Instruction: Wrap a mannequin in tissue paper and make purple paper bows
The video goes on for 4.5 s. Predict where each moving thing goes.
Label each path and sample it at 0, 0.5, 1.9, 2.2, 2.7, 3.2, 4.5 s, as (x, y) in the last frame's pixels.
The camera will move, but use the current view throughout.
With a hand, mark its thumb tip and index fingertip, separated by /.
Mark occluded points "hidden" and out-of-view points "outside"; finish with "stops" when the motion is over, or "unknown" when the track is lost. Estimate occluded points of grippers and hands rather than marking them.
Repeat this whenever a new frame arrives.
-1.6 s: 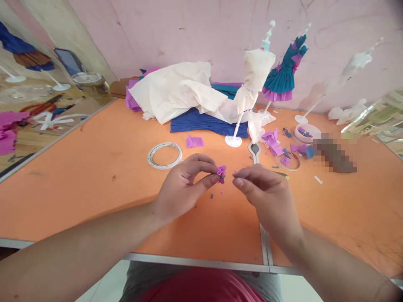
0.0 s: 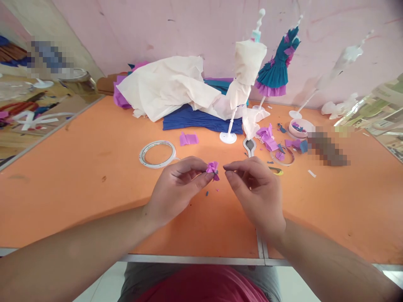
purple paper bow: (213, 171) (222, 175) (202, 161) (203, 167) (217, 176) (217, 178) (212, 181)
left hand: (213, 173)/(214, 172) (218, 179)/(220, 176) (205, 163)/(205, 159) (204, 166)/(205, 165) (213, 176)/(215, 175) (215, 177)/(216, 175) (212, 178)/(216, 166)
right hand: (229, 172)/(223, 168) (224, 177)/(221, 176) (215, 200)/(206, 166) (231, 181)/(226, 164) (236, 180)/(222, 176) (227, 182)/(218, 177) (220, 182)/(218, 182)

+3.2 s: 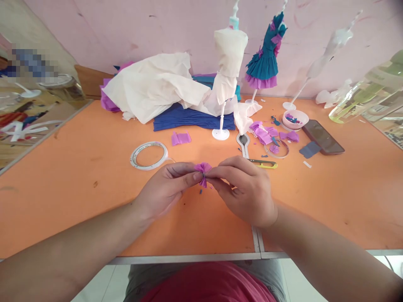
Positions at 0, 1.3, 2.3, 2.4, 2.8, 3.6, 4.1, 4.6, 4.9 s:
left hand: (201, 174)/(203, 171) (200, 175)/(205, 163) (202, 171)/(207, 172) (204, 174)/(206, 174) (201, 170)/(204, 170) (205, 177)/(207, 166) (206, 177)/(200, 167) (205, 176)/(199, 165) (203, 172)/(192, 165)
right hand: (213, 178)/(204, 173) (209, 179)/(208, 179) (205, 175)/(207, 173) (207, 176)/(207, 172) (211, 174)/(207, 172) (211, 172)/(208, 173) (207, 177)/(204, 171) (212, 173)/(209, 174) (211, 175)/(205, 175)

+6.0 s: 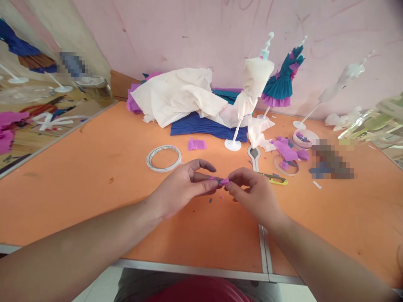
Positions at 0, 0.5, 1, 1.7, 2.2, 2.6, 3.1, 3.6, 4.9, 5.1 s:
purple paper bow: (221, 181) (221, 176) (215, 174) (217, 188) (217, 185) (218, 187) (216, 188) (215, 199) (218, 191) (220, 188)
left hand: (218, 179)/(214, 172) (206, 162)/(210, 165) (221, 177)/(221, 177) (225, 193)/(220, 193) (224, 191)/(219, 191) (223, 194)/(223, 183) (223, 191)/(219, 193) (222, 204)/(218, 205) (221, 197)/(219, 194) (220, 196)/(220, 192)
right hand: (226, 182)/(226, 184) (229, 177)/(229, 179) (226, 182)/(226, 178) (228, 185)/(227, 190) (227, 182)/(228, 191) (228, 185)/(226, 190) (227, 186)/(226, 191) (220, 195)/(217, 195) (221, 191)/(220, 190) (224, 188)/(222, 187)

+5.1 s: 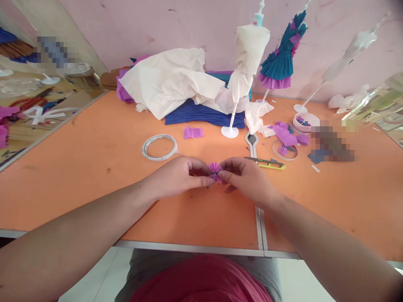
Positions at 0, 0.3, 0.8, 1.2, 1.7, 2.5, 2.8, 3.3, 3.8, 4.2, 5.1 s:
purple paper bow: (215, 173) (216, 175) (216, 175) (220, 180) (219, 180) (217, 177) (217, 177) (217, 178) (218, 178) (217, 177) (215, 174)
left hand: (215, 181)/(215, 177) (214, 176)/(212, 177) (217, 171)/(214, 162) (220, 178)/(220, 178) (218, 178)/(220, 176) (215, 177)/(216, 178) (215, 176)/(218, 177) (214, 177)/(217, 176) (213, 177)/(215, 179) (213, 177)/(214, 178) (208, 170)/(217, 162)
right hand: (219, 173)/(217, 172) (219, 175)/(217, 175) (220, 173)/(219, 171) (226, 175)/(224, 169) (225, 177)/(224, 178) (222, 179)/(225, 179) (222, 179)/(225, 179) (222, 179)/(224, 179) (223, 177)/(226, 179) (221, 178)/(222, 178) (219, 174)/(218, 177)

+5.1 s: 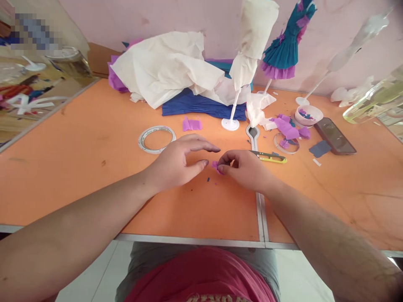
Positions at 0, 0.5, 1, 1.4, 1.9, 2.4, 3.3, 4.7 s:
purple paper bow: (216, 166) (219, 165) (211, 158) (212, 153) (215, 150) (212, 151) (219, 154) (199, 133)
yellow thread snips: (269, 156) (269, 156) (269, 156) (269, 156) (269, 156) (269, 156) (269, 156) (261, 147)
left hand: (209, 162)/(218, 153) (218, 163)/(215, 163) (215, 153)/(212, 147) (214, 148)/(211, 139) (215, 146)/(210, 139) (214, 146)/(208, 138) (219, 150)/(218, 141) (198, 134)/(200, 132)
right hand: (221, 167)/(219, 170) (221, 162)/(217, 164) (221, 160)/(218, 154) (218, 155)/(219, 158) (217, 159)/(218, 158) (220, 156)/(220, 147) (223, 151)/(226, 160) (265, 154)/(271, 155)

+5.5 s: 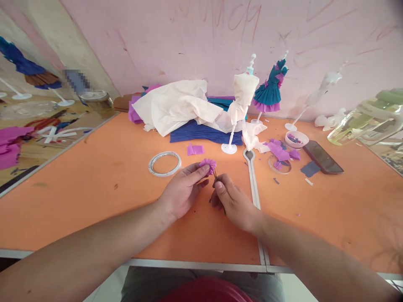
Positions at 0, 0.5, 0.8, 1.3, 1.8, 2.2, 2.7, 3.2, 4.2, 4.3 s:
yellow thread snips: (218, 182) (218, 181) (225, 180) (222, 182) (219, 181) (218, 182) (221, 179) (222, 178) (228, 175) (232, 174)
right hand: (217, 181)/(216, 191) (219, 182)/(217, 190) (224, 177)/(220, 187) (222, 181)/(218, 190) (219, 183)/(216, 193) (218, 183)/(215, 192) (221, 181)/(217, 186) (220, 180)/(217, 184) (226, 176)/(227, 184) (230, 176)/(234, 179)

